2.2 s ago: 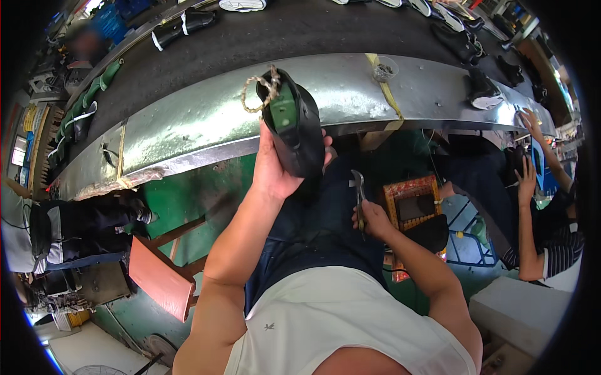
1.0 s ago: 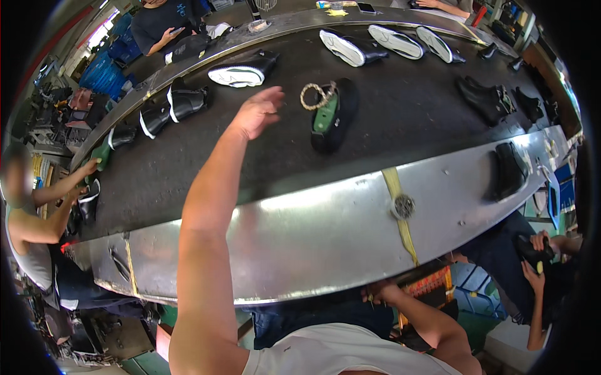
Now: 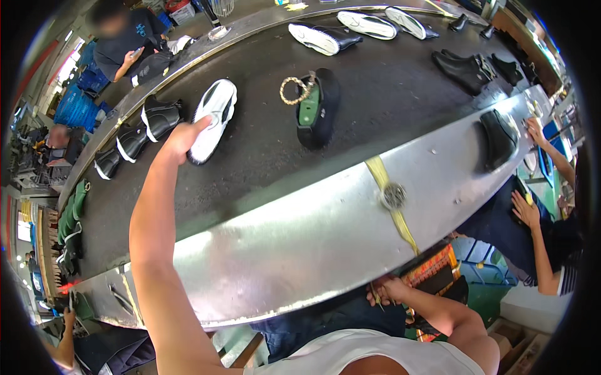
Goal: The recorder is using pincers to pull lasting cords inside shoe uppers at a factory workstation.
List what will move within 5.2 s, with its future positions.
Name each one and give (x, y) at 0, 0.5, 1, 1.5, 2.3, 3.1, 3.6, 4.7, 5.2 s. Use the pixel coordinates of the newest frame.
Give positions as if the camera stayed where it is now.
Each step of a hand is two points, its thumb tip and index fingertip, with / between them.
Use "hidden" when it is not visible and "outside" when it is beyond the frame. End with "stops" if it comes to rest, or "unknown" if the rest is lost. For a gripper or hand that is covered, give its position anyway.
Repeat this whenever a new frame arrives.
black shoe with white underside on green last: (212, 120) (306, 329) (341, 317) (333, 348) (334, 331) (342, 325) (348, 321) stops
metal lasting pincers: (376, 294) (375, 297) (381, 301) (358, 340) (349, 321) (367, 335) (356, 330) (362, 308) (353, 310)
left hand: (209, 119)/(206, 132) (317, 359)/(294, 328) (343, 293)/(332, 278) (326, 337)/(311, 314) (324, 312)/(323, 295) (335, 339)/(325, 315) (346, 339)/(327, 316) (338, 327)/(327, 313) (343, 336)/(333, 318)
right hand: (374, 280)/(367, 289) (382, 294)/(369, 307) (376, 310)/(373, 310) (365, 356)/(357, 350) (361, 337)/(366, 331) (378, 348)/(375, 337) (374, 338)/(378, 325) (375, 317)/(376, 310) (363, 320)/(370, 316)

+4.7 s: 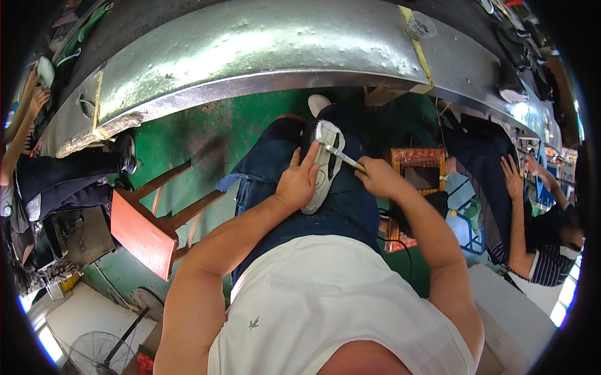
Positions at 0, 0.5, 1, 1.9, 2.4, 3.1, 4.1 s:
black shoe with white underside on green last: (322, 167) (324, 168) (315, 147) (327, 169) (327, 168) (334, 173) (336, 162)
metal lasting pincers: (345, 157) (338, 146) (374, 165) (370, 152) (354, 175) (360, 174) (360, 180)
left hand: (314, 164)/(308, 138) (315, 181)/(311, 154) (299, 180)/(292, 137) (311, 147)/(318, 147) (310, 151)/(318, 146) (317, 162)/(315, 151) (331, 183)/(324, 142)
right hand: (356, 173)/(358, 167) (347, 160)/(353, 165) (371, 190)/(368, 182) (369, 183)/(365, 178) (363, 201)/(362, 194) (379, 197)/(387, 195) (380, 186)/(369, 167)

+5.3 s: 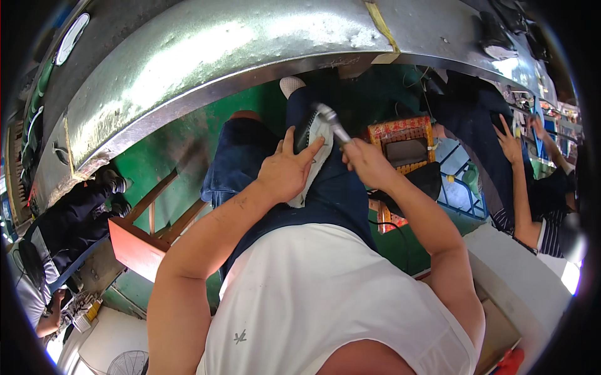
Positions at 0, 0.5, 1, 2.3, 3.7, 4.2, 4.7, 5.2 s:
black shoe with white underside on green last: (313, 157) (303, 157) (306, 157) (307, 158) (212, 54) (196, 31) outside outside
metal lasting pincers: (336, 127) (326, 150) (322, 190) (315, 177) (344, 143) (341, 147) (338, 143) (284, 22)
left hand: (306, 162)/(317, 136) (308, 163)/(287, 126) (310, 163)/(294, 126) (298, 196)/(281, 145) (176, 68)/(233, 48) (157, 90)/(165, 55) outside outside
right hand: (350, 144)/(346, 153) (337, 168)/(342, 171) (340, 208)/(339, 198) (328, 191)/(338, 184) (351, 154)/(341, 163) (350, 158)/(341, 169) (344, 153)/(337, 166) (307, 47)/(320, 18)

